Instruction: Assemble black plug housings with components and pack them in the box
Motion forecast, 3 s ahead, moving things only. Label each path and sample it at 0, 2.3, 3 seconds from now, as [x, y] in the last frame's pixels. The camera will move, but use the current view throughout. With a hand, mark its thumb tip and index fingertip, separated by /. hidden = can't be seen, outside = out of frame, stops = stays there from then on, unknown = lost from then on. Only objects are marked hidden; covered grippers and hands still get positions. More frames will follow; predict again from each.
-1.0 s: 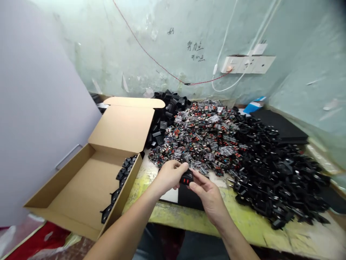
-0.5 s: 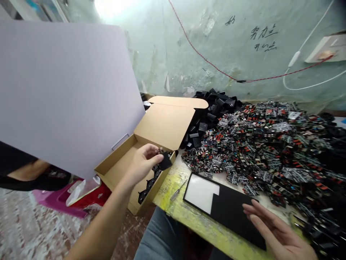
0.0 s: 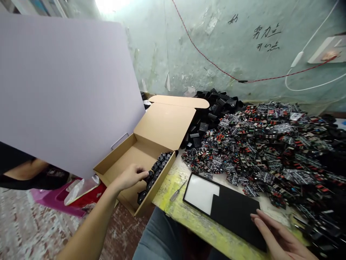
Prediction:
left hand: [149, 175]/[146, 179] [187, 170]/[185, 165] [233, 189]/[237, 190]
right hand: [256, 220]/[257, 214] [253, 220]/[252, 212] [263, 214]/[256, 205]

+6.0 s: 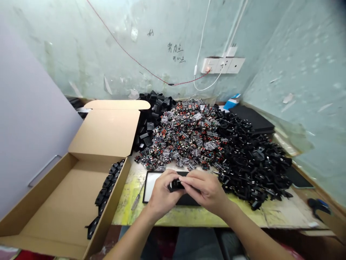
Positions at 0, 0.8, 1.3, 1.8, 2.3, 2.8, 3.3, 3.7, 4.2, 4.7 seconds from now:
black plug housing: [176, 185] [177, 185] [168, 188] [163, 181] [163, 184] [158, 180] [167, 179] [176, 185] [178, 188] [178, 184]
left hand: [187, 187]/[186, 183] [187, 190]/[185, 181] [167, 188]/[168, 183] [167, 180]/[169, 181] [168, 185]/[170, 185] [165, 180]/[167, 181] [174, 177]/[179, 179] [181, 182]/[186, 186] [181, 182]/[187, 175] [185, 193]/[183, 175]
right hand: [185, 183]/[177, 180] [185, 182]/[177, 180] [177, 193]/[174, 181] [180, 168]/[176, 164] [187, 182]/[180, 177] [186, 187]/[176, 185] [188, 179]/[179, 176] [187, 182]/[179, 177] [190, 180]/[181, 174] [194, 188]/[192, 172]

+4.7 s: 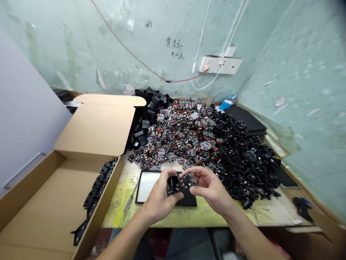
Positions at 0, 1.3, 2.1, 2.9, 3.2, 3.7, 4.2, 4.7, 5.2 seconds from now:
black plug housing: [173, 185] [176, 188] [175, 183] [175, 177] [176, 184] [171, 184] [168, 181] [170, 178] [167, 176]
small circuit board: [188, 181] [184, 188] [179, 182] [176, 177] [177, 184] hidden hidden hidden hidden
black plug cap with prongs: hidden hidden hidden hidden [199, 172] [178, 184] [176, 180] [175, 177] [173, 175]
left hand: [180, 194]/[178, 176] [188, 197]/[185, 181] [179, 182]/[184, 177] [174, 172]/[179, 170] [174, 181]/[177, 177] [170, 178]/[175, 176] [165, 176]/[170, 175] [168, 172]/[173, 172] [176, 176]/[172, 172]
right hand: [189, 191]/[188, 173] [185, 194]/[184, 180] [182, 191]/[181, 174] [212, 173]/[207, 170] [199, 169]/[198, 168] [176, 188]/[175, 176] [174, 187]/[173, 172] [173, 186]/[173, 170] [174, 180]/[172, 169]

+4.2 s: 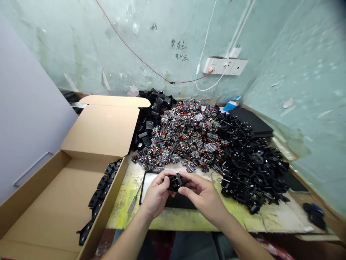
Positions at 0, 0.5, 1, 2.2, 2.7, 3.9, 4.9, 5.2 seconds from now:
black plug housing: [174, 183] [175, 180] [172, 178] [177, 174] [178, 176] [172, 177] [173, 177] [169, 192]
black plug cap with prongs: [181, 181] [180, 179] [178, 176] [183, 172] [184, 174] [176, 171] [174, 169] [170, 182]
left hand: [170, 177]/[175, 176] [174, 173]/[178, 173] [181, 177]/[178, 174] [186, 173]/[182, 170] [185, 174]/[183, 172] [164, 156]/[171, 167] [172, 162]/[173, 164] [175, 183]/[171, 183]
right hand: [180, 188]/[178, 174] [178, 188]/[178, 172] [180, 182]/[178, 171] [184, 177]/[183, 168] [184, 180]/[183, 170] [172, 187]/[176, 168] [176, 190]/[178, 168] [175, 198]/[175, 177]

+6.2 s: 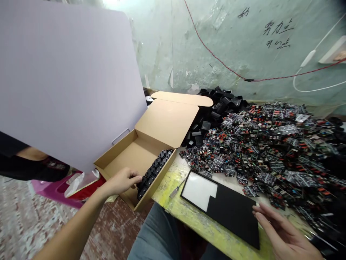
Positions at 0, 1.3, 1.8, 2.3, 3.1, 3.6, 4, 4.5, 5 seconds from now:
black plug housing: hidden [207, 129] [230, 174] [223, 173] [241, 186] [237, 184] stops
small thin metal strip: hidden hidden hidden hidden outside [250, 185] hidden hidden hidden
left hand: [144, 179]/[138, 184] [208, 135]/[205, 137] [234, 179]/[230, 165] [230, 179]/[228, 170] [244, 193]/[251, 185] [239, 193]/[251, 184] [236, 191]/[253, 184] [230, 190]/[250, 184] [233, 190]/[249, 183]
right hand: [256, 215]/[259, 205] [295, 245]/[288, 235] unknown

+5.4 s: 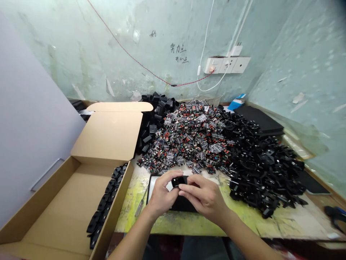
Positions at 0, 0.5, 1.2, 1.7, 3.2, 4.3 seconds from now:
black plug housing: [179, 181] [166, 183] [169, 189] [163, 188] [173, 188] [181, 188]
left hand: [179, 187]/[184, 176] [169, 187]/[173, 180] [172, 189]/[175, 188] [170, 187]/[172, 186] [181, 186]/[186, 190] [183, 187]/[188, 189]
right hand: [184, 190]/[179, 187] [184, 191]/[180, 186] [181, 181]/[178, 178] [173, 164]/[166, 156] [188, 185]/[179, 183] [188, 185]/[181, 183]

